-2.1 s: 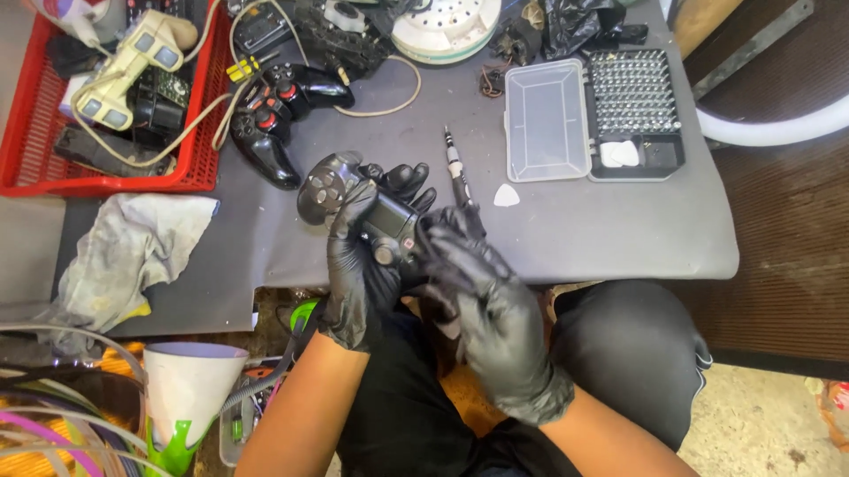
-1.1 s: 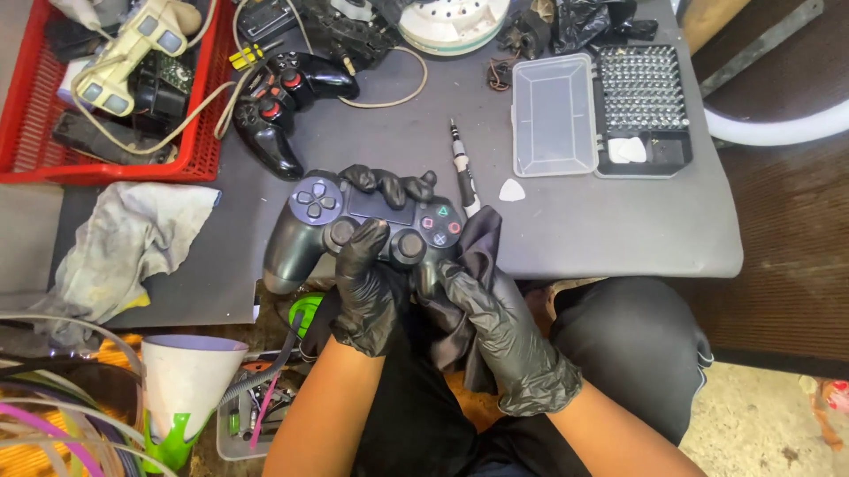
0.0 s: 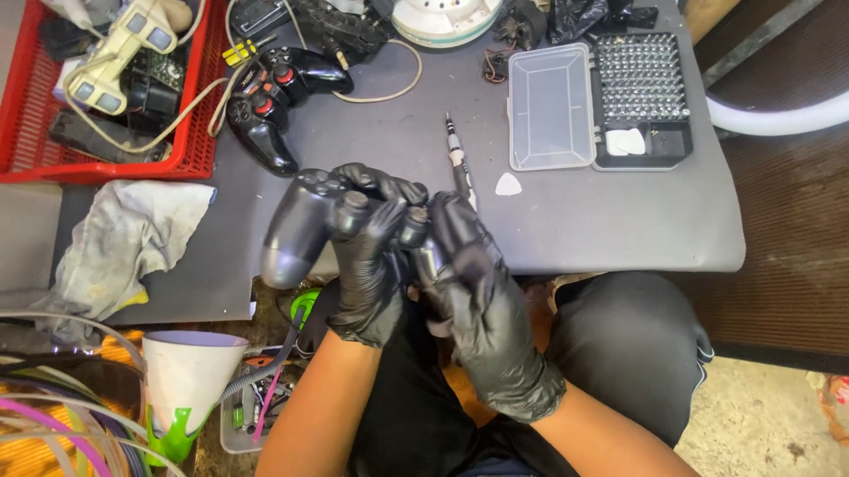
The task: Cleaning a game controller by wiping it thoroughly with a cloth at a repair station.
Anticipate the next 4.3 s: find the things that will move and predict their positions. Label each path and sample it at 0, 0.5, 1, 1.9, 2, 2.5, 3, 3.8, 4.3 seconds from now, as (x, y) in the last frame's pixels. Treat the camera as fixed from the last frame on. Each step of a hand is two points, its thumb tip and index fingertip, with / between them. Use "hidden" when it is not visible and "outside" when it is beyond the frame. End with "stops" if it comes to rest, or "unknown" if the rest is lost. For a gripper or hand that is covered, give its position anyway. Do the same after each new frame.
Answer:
dark gray PS4 controller: (365, 225) (400, 215) (388, 228) (394, 201) (379, 213) (379, 214) (386, 213) (399, 192) (407, 214)
black cleaning cloth: (462, 272) (481, 267) (462, 271) (424, 281) (425, 283) (450, 255) (463, 244) (488, 262) (475, 316)
left hand: (404, 204)/(367, 180) (390, 204)/(382, 180) (376, 216)/(371, 205) (379, 193)/(375, 198) (369, 191)/(379, 194) (364, 179)/(380, 165) (361, 180)/(391, 171) (361, 187)/(370, 169) (379, 192)/(381, 168)
right hand: (444, 294)/(451, 252) (481, 248)/(468, 222) (435, 283)/(444, 234) (442, 293)/(416, 249) (438, 293)/(410, 245) (452, 290)/(443, 228) (452, 273)/(447, 211) (466, 246)/(459, 242) (490, 240)/(462, 227)

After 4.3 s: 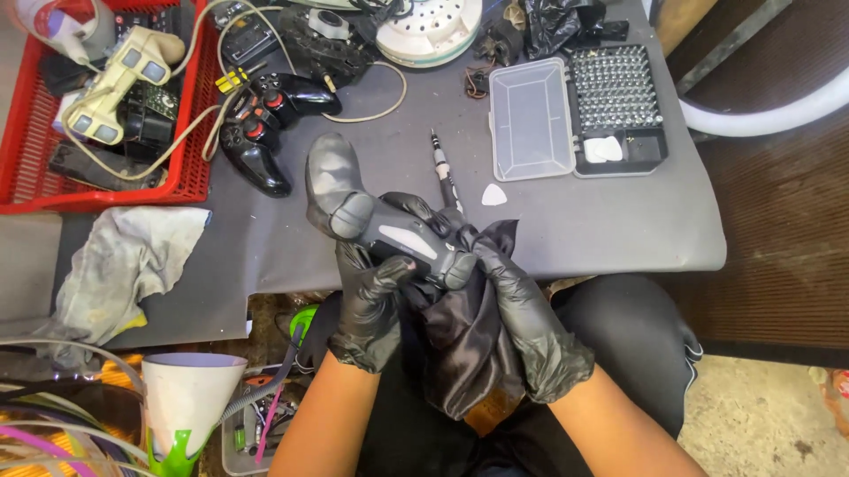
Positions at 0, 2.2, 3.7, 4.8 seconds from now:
dark gray PS4 controller: (395, 228) (406, 211) (398, 235) (437, 252)
black cleaning cloth: (467, 325) (455, 223) (494, 254) (501, 219)
left hand: (366, 208)/(368, 184) (393, 217)/(378, 159) (395, 247)/(344, 171) (379, 255)/(379, 240)
right hand: (477, 250)/(451, 238) (437, 303)/(453, 234) (572, 260)/(522, 229) (540, 225)/(500, 205)

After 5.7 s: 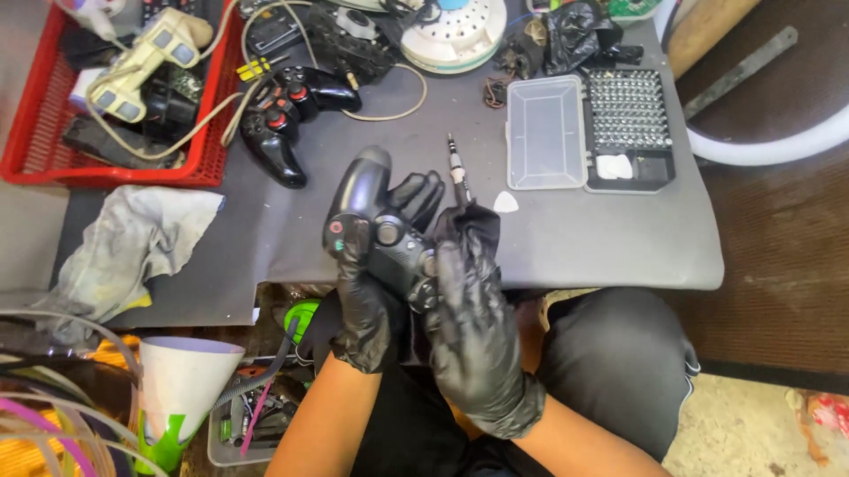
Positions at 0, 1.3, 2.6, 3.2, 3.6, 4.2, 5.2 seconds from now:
dark gray PS4 controller: (394, 241) (387, 220) (429, 236) (405, 189) (401, 173) (404, 178) (365, 171)
black cleaning cloth: (467, 245) (426, 259) (427, 240) (438, 204) (439, 164) (456, 176) (430, 176)
left hand: (363, 228)/(390, 170) (447, 249)/(433, 206) (420, 248)/(426, 220) (434, 225)/(412, 146) (412, 180)/(413, 148) (429, 181)/(414, 118) (283, 141)/(332, 109)
right hand: (442, 315)/(447, 252) (406, 350)/(407, 251) (426, 278)/(396, 243) (441, 231)/(408, 151) (460, 170)/(415, 130) (433, 203)/(455, 127) (448, 184)/(420, 174)

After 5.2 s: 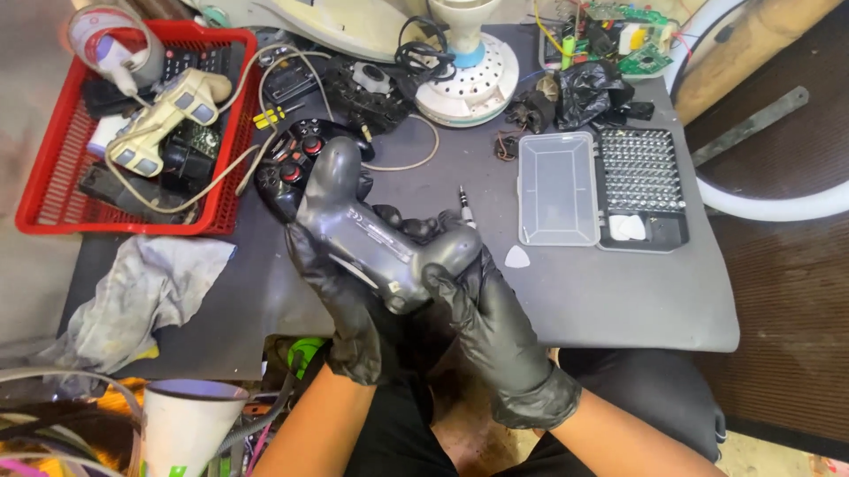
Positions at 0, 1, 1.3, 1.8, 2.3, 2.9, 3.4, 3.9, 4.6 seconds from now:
dark gray PS4 controller: (378, 238) (352, 236) (391, 220) (439, 224) (424, 267) (455, 274) (449, 268) (447, 255) (431, 248)
black cleaning cloth: (444, 252) (383, 256) (407, 242) (440, 250) (436, 202) (495, 220) (478, 237) (495, 251) (461, 243)
left hand: (298, 212)/(347, 179) (291, 232)/(314, 182) (317, 232)/(351, 216) (373, 243)/(382, 214) (439, 289)/(413, 222) (478, 334)/(449, 232) (482, 287)/(447, 190) (491, 279)/(462, 196) (446, 263)/(448, 224)
right hand: (463, 266)/(434, 246) (431, 308)/(400, 263) (418, 300)/(389, 273) (430, 281)/(394, 260) (443, 274)/(411, 238) (510, 271)/(487, 232) (489, 276)/(463, 238) (461, 274)/(489, 204) (462, 269)/(476, 236)

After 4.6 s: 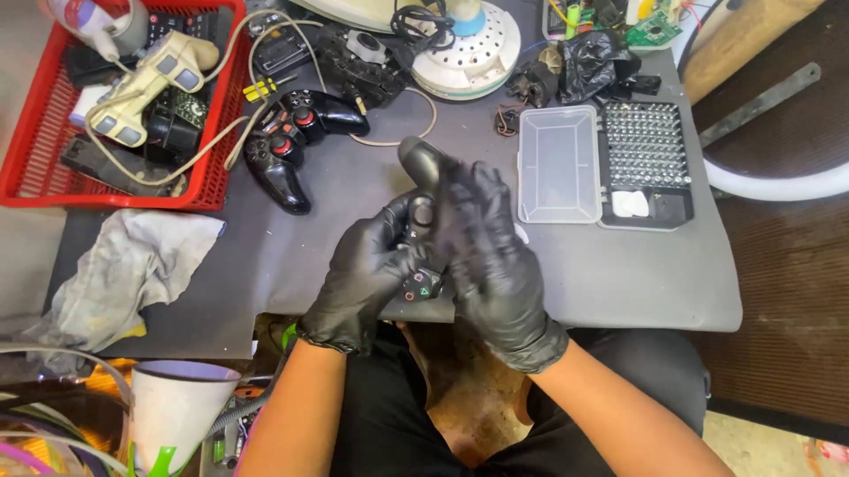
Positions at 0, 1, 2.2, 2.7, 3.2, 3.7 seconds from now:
dark gray PS4 controller: (424, 225) (369, 194) (384, 182) (397, 154) (402, 140) (402, 140)
black cleaning cloth: (455, 219) (423, 241) (499, 229) (480, 216) (456, 222) (408, 212)
left hand: (439, 240)/(443, 199) (369, 231)/(372, 196) (352, 182)/(342, 172) (355, 150)/(349, 138) (346, 174)/(322, 147) (274, 154)/(224, 147)
right hand: (456, 247)/(471, 209) (447, 270)/(451, 213) (459, 238)/(466, 252) (458, 257)/(457, 243) (479, 257)/(486, 204) (397, 256)/(395, 218)

